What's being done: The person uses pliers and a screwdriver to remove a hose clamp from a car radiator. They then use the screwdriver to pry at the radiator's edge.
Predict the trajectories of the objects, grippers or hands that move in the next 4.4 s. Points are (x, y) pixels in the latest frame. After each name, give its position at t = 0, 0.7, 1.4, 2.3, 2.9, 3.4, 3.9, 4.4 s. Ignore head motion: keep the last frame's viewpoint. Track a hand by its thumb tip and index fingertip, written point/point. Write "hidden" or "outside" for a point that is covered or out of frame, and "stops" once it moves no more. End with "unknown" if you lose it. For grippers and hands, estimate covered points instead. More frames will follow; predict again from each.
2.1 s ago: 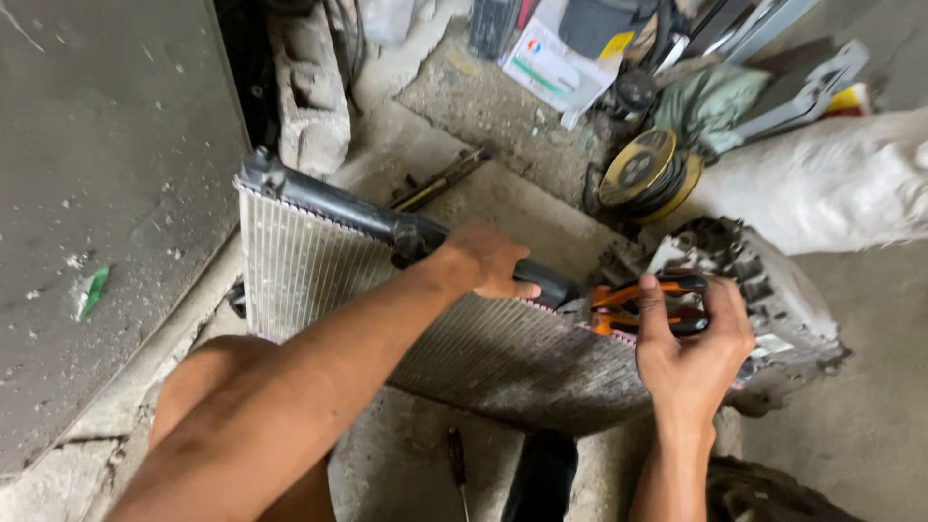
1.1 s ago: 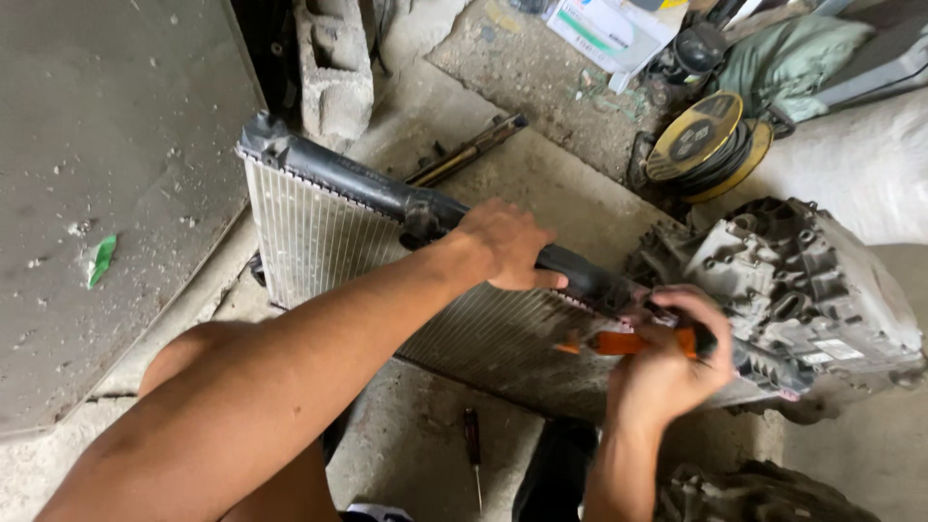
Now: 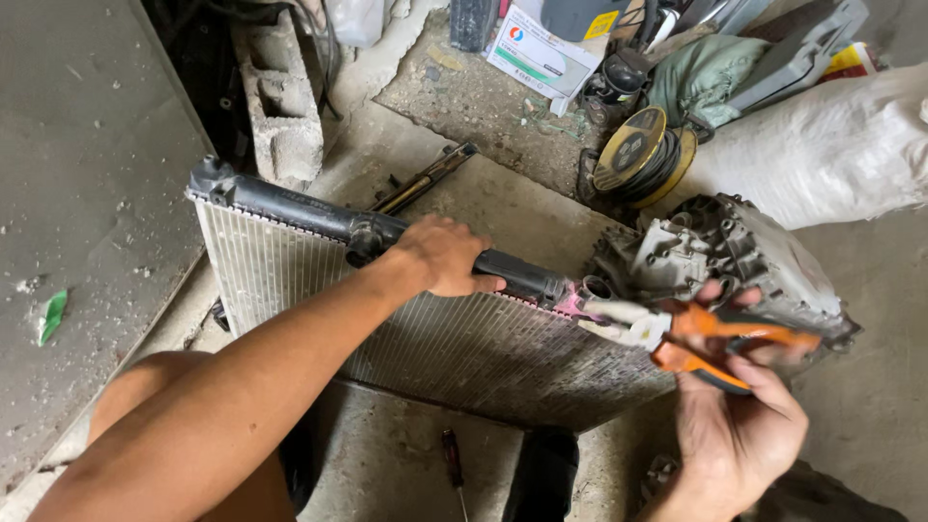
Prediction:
orange and black pliers: (693, 339) (603, 327) (600, 333) (596, 329) (562, 307) (562, 307) (565, 303) (571, 302)
car radiator with black tank: (428, 316) (438, 323) (444, 323) (445, 324) (442, 314) (439, 306) (437, 311) (440, 314)
left hand: (501, 290)/(485, 256) (512, 293)/(490, 255) (521, 298)/(495, 266) (520, 293)/(493, 265) (502, 310)/(479, 259) (505, 317)/(491, 249) (508, 322)/(494, 255) (496, 321)/(500, 250)
right hand: (745, 371)/(805, 335) (621, 346)/(634, 303) (608, 350)/(625, 302) (608, 324)/(606, 331) (572, 315)/(575, 277) (570, 314)/(564, 297) (581, 299)/(572, 295) (596, 307)/(592, 275)

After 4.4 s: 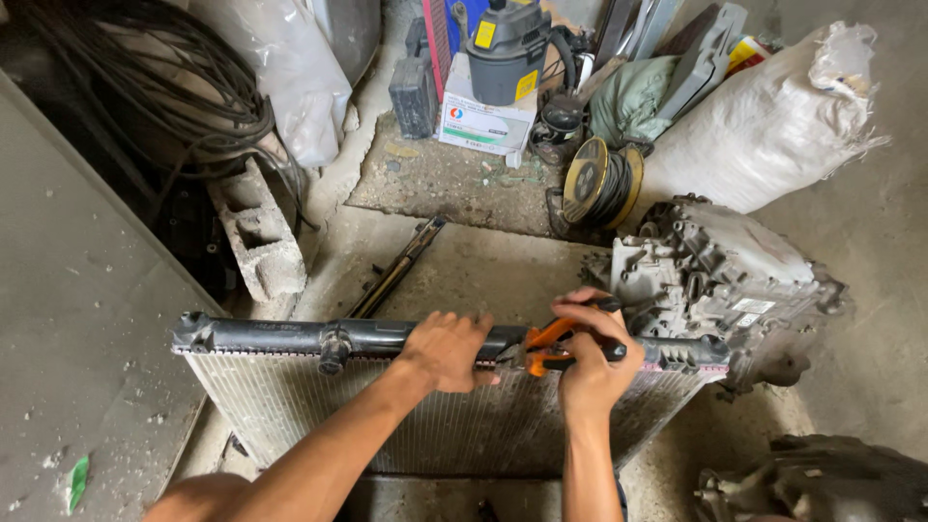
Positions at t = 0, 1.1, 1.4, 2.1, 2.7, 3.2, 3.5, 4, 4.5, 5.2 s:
orange and black pliers: (551, 347) (534, 332) (557, 340) (528, 370) (528, 367) (527, 348) (530, 330) (579, 348) (535, 384) (535, 368)
right hand: (576, 345)/(561, 316) (546, 321)/(547, 291) (584, 331)/(599, 313) (537, 386)/(534, 332) (544, 371)/(532, 347) (543, 340)/(538, 318) (546, 314)/(541, 291) (616, 363)/(656, 291) (546, 388)/(580, 364) (560, 375)/(578, 342)

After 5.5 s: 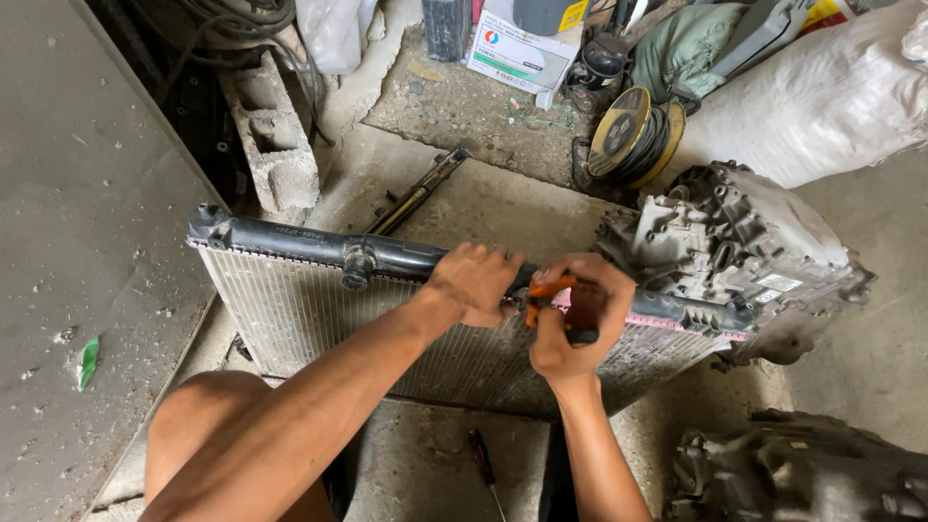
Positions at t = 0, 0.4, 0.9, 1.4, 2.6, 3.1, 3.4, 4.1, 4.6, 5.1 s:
orange and black pliers: (548, 302) (543, 283) (548, 254) (578, 291) (564, 297) (556, 273) (555, 292) (597, 297) (684, 323) (673, 326)
car radiator with black tank: (458, 319) (461, 320) (460, 322) (459, 320) (458, 320) (455, 323) (457, 324) (460, 319) (449, 317) (439, 316)
right hand: (562, 302)/(581, 266) (559, 275)/(554, 250) (546, 253)/(543, 225) (599, 298)/(619, 238) (581, 300)/(609, 256) (570, 265)/(573, 236) (568, 283)/(567, 265) (626, 304)/(651, 240) (723, 353)/(780, 272) (700, 356)/(758, 287)

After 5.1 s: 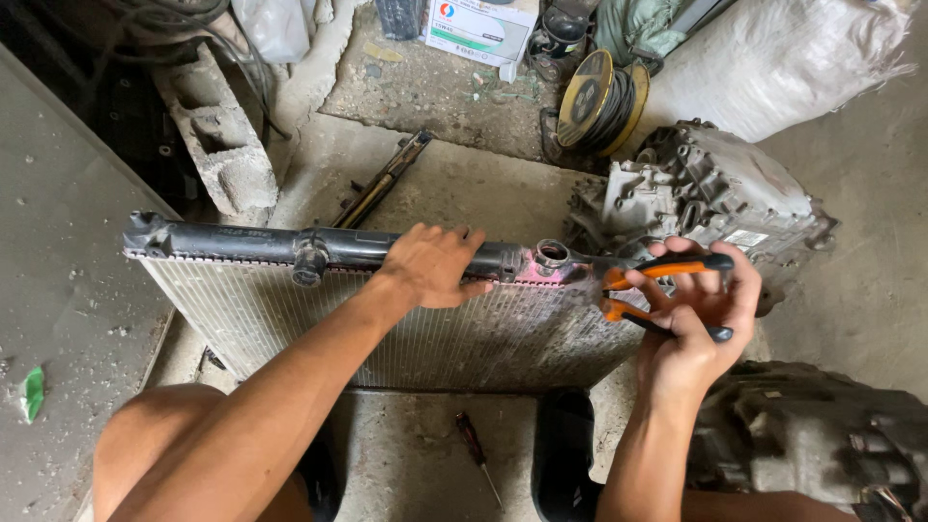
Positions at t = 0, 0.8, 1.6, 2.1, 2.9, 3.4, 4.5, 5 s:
orange and black pliers: (641, 290) (697, 303) (646, 300) (641, 286) (643, 264) (656, 273) (629, 255) (636, 251)
left hand: (485, 292)/(474, 234) (533, 300)/(507, 244) (532, 297)/(505, 252) (530, 296)/(501, 252) (531, 296)/(507, 244) (531, 295)/(506, 248) (532, 293)/(505, 244) (532, 296)/(504, 253)
right hand: (669, 317)/(720, 242) (734, 332)/(800, 271) (675, 330)/(728, 267) (671, 307)/(706, 230) (669, 250)/(677, 218) (714, 287)/(752, 198) (656, 267)/(632, 249) (681, 260)/(689, 171)

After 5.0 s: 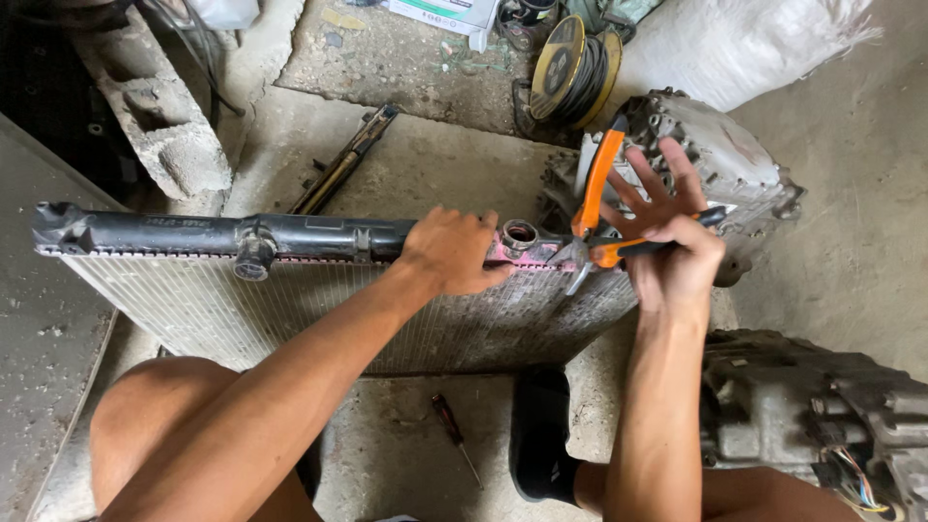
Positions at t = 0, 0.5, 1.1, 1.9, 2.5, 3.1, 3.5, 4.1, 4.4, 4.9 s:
orange and black pliers: (609, 225) (608, 228) (604, 246) (603, 268) (600, 266) (614, 240) (625, 240) (615, 251) (622, 251) (601, 264)
left hand: (506, 274)/(477, 230) (506, 275)/(475, 229) (517, 277)/(489, 235) (522, 274)/(493, 223) (525, 276)/(501, 221) (526, 276)/(499, 227) (521, 275)/(498, 220) (514, 276)/(488, 223) stops
right hand: (654, 232)/(662, 140) (657, 225)/(639, 146) (614, 270)/(669, 162) (615, 280)/(650, 237) (618, 272)/(614, 238) (627, 233)/(627, 193) (657, 231)/(674, 171) (642, 249)/(655, 169) (666, 251)/(666, 170) (629, 268)/(641, 193)

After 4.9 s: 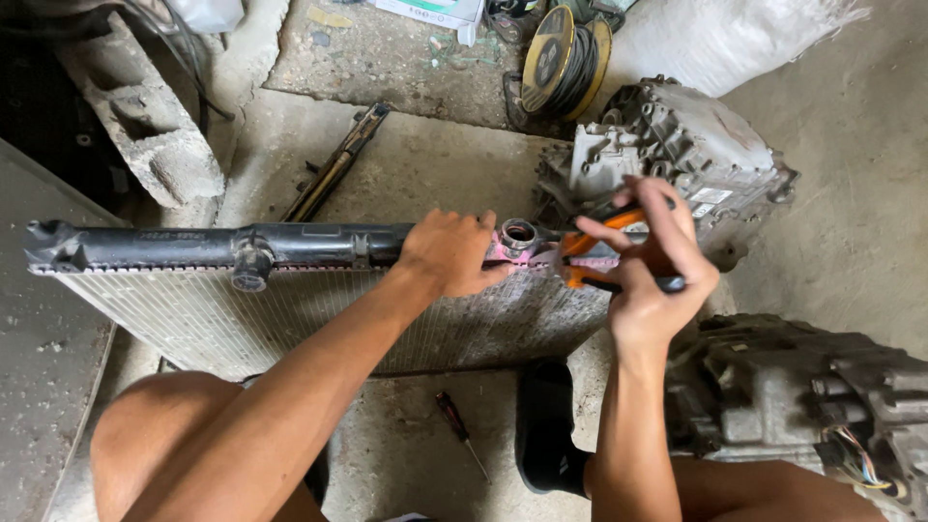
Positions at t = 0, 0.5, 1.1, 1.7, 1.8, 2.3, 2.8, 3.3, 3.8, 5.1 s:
orange and black pliers: (597, 257) (590, 256) (589, 251) (588, 240) (589, 234) (612, 243) (691, 251) (686, 268) (655, 266) (415, 274)
car radiator with black tank: (371, 287) (371, 286) (370, 286) (369, 286) (369, 285) (377, 283) (376, 283) (373, 278) (395, 277) (422, 280)
left hand: (509, 273)/(480, 222) (509, 274)/(480, 226) (506, 272)/(473, 232) (507, 274)/(476, 232) (507, 271)/(479, 225) (477, 272)/(486, 215) (448, 269)/(470, 226) (428, 254)/(395, 243) (372, 186)/(327, 196) (287, 186)/(263, 216)
right hand: (625, 259)/(635, 184) (631, 266)/(681, 170) (621, 251)/(642, 199) (610, 224)/(611, 192) (612, 211)/(615, 176) (652, 244)/(661, 186) (800, 206)/(789, 189) (735, 276)/(769, 225) (703, 264)/(727, 218) (433, 253)/(411, 202)

